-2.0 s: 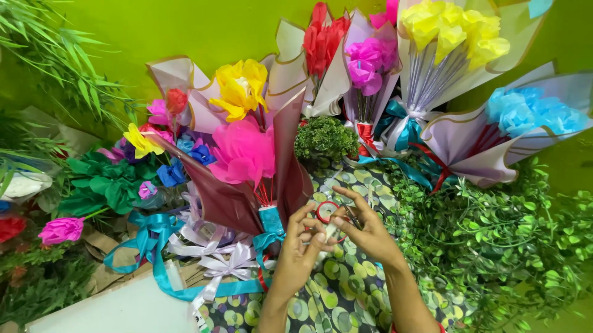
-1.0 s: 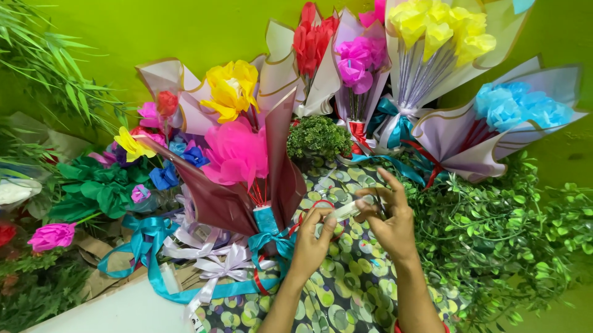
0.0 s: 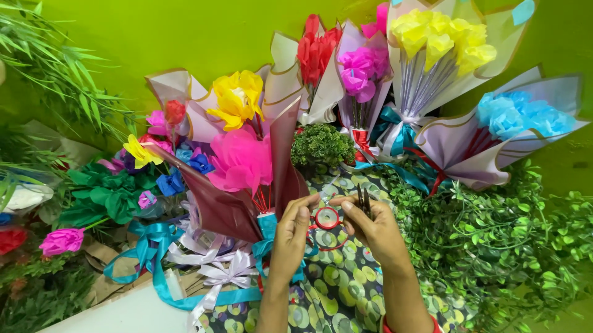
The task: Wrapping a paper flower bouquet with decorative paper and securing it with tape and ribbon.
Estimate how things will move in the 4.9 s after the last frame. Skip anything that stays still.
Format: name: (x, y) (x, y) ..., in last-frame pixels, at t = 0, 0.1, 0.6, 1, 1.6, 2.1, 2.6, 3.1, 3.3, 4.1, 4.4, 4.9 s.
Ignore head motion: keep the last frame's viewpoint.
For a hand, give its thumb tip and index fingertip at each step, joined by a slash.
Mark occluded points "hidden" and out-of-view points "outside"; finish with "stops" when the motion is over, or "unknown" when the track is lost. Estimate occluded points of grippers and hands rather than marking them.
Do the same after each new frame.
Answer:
pink paper flower bouquet in maroon wrap with teal ribbon: (257, 191) (257, 191) (257, 191) (257, 191) (257, 191) (257, 191) (257, 191) (257, 191) (259, 190) (274, 149) (267, 161) (259, 175)
small dark scissors: (364, 204) (360, 206) (355, 219) (360, 217) (364, 215) (367, 214) (349, 242) (349, 242) (349, 242) (349, 242) (349, 242) hidden
left hand: (305, 208)/(319, 195) (320, 215)/(321, 198) (312, 219)/(317, 204) (313, 221)/(316, 205) (311, 222)/(312, 202) (262, 229)/(266, 211) (290, 239)/(302, 227) (240, 244)/(227, 240) (264, 242)/(247, 231) (273, 217)/(263, 196) (274, 198)/(270, 185) (264, 202)/(243, 195)
right hand: (343, 203)/(329, 203) (341, 205)/(328, 205) (335, 217)/(332, 206) (324, 224)/(330, 238) (323, 225)/(325, 235) (367, 221)/(373, 219) (302, 231)/(297, 224) (301, 221)/(329, 182) (286, 230)/(316, 192) (302, 204)/(357, 160) (296, 202)/(350, 156) (295, 215)/(345, 154)

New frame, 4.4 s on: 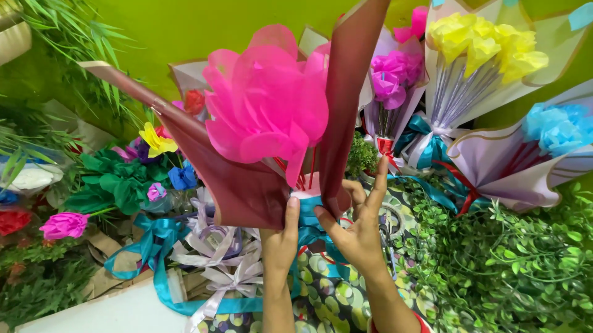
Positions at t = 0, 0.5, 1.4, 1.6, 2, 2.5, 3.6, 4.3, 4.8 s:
pink paper flower bouquet in maroon wrap with teal ribbon: (290, 159) (279, 174) (345, 145) (345, 143) (335, 146) (315, 136) (320, 138) (327, 143) (317, 148)
left hand: (293, 201)/(289, 187) (281, 205)/(259, 196) (317, 220)/(316, 215) (323, 218)/(321, 211) (331, 221)/(318, 195) (324, 209)/(298, 178) (324, 212)/(306, 188) (324, 206)/(306, 188) (313, 200)/(303, 189)
right hand: (319, 207)/(385, 160) (315, 222)/(379, 158) (341, 196)/(361, 171) (342, 195)/(362, 165) (337, 196)/(358, 165) (398, 209)/(425, 189) (384, 190)/(450, 162) (349, 197)/(408, 157) (341, 205)/(395, 161)

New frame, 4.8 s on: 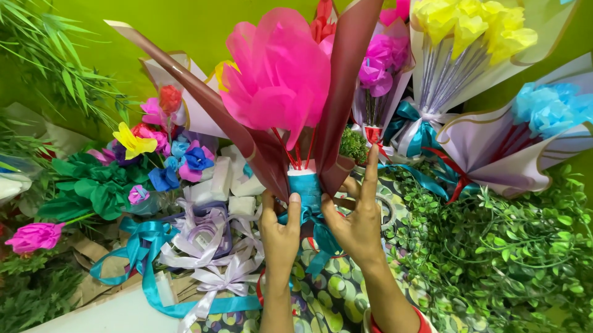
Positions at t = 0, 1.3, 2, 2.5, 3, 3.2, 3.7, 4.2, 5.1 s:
pink paper flower bouquet in maroon wrap with teal ribbon: (295, 141) (256, 176) (252, 180) (260, 172) (283, 154) (285, 150) (281, 153) (279, 155) (279, 165)
left hand: (297, 195)/(286, 184) (261, 190)/(241, 182) (259, 192)/(241, 184) (261, 193)/(248, 182) (279, 197)/(278, 217) (283, 198)/(280, 185) (281, 198)/(278, 189) (288, 195)/(278, 181) (286, 199)/(275, 181)
right hand: (326, 198)/(379, 150) (303, 221)/(333, 147) (305, 225)/(324, 151) (302, 221)/(331, 147) (307, 202)/(355, 137) (309, 197)/(361, 135) (304, 208)/(351, 137) (306, 207)/(351, 137) (314, 215)/(334, 149)

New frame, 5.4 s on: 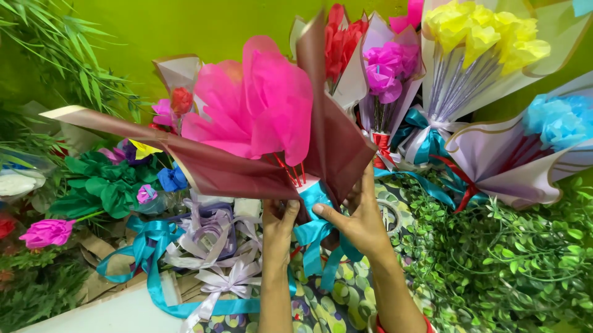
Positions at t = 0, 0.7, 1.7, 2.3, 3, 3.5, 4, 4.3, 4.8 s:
left hand: (296, 196)/(278, 179) (296, 196)/(283, 183) (300, 197)/(282, 184) (300, 197)/(277, 182) (301, 198)/(279, 184) (304, 199)/(273, 187) (305, 198)/(268, 184) (307, 199)/(276, 192) (305, 198)/(275, 184)
right hand: (309, 205)/(365, 140) (320, 218)/(318, 209) (310, 209)/(311, 206) (314, 205)/(316, 206) (310, 216)/(312, 218) (315, 215)/(316, 219) (315, 206)/(315, 209) (316, 204)/(320, 207) (323, 198)/(324, 199)

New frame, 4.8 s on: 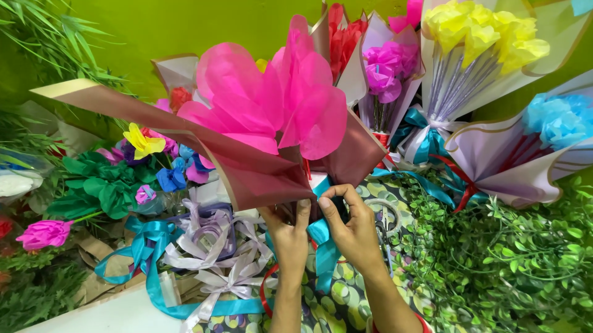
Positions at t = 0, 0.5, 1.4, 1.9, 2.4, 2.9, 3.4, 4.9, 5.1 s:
pink paper flower bouquet in maroon wrap with teal ribbon: (297, 155) (292, 155) (297, 154) (294, 158) (294, 161) (288, 157) (310, 154) (326, 145) (327, 145)
left hand: (305, 199)/(275, 185) (302, 195)/(272, 181) (311, 198)/(274, 181) (310, 201)/(282, 184) (307, 203)/(288, 187) (298, 200)/(274, 182) (305, 202)/(287, 183) (276, 205)/(287, 202) (292, 208)/(285, 196)
right hand: (323, 199)/(324, 199) (313, 206)/(314, 204) (320, 199)/(323, 197) (324, 201)/(322, 201) (324, 202)/(331, 186) (319, 211)/(329, 178) (317, 209)/(331, 171) (331, 197)/(340, 166) (332, 197)/(342, 165)

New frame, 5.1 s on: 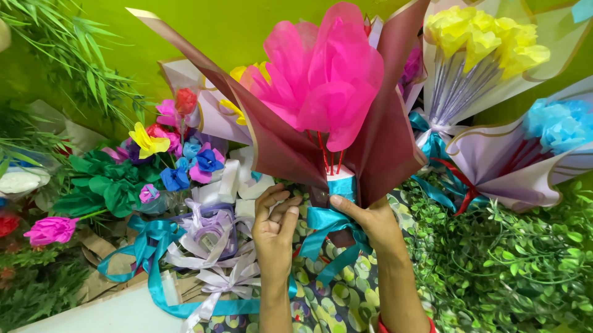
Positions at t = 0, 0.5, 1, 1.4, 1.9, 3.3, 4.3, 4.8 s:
pink paper flower bouquet in maroon wrap with teal ribbon: (329, 146) (327, 146) (326, 147) (326, 147) (325, 148) (322, 148) (312, 155) (304, 160)
left hand: (294, 208)/(287, 196) (294, 205)/(293, 200) (294, 210)/(285, 196) (300, 209)/(302, 204) (290, 211)/(294, 209) (297, 211)/(295, 193) (307, 209)/(290, 197) (307, 212)/(293, 207)
right hand: (333, 197)/(344, 167) (332, 197)/(344, 166) (330, 199)/(341, 166) (330, 199)/(342, 165) (329, 198)/(344, 162) (327, 200)/(340, 164) (324, 205)/(336, 171) (325, 216)/(335, 173)

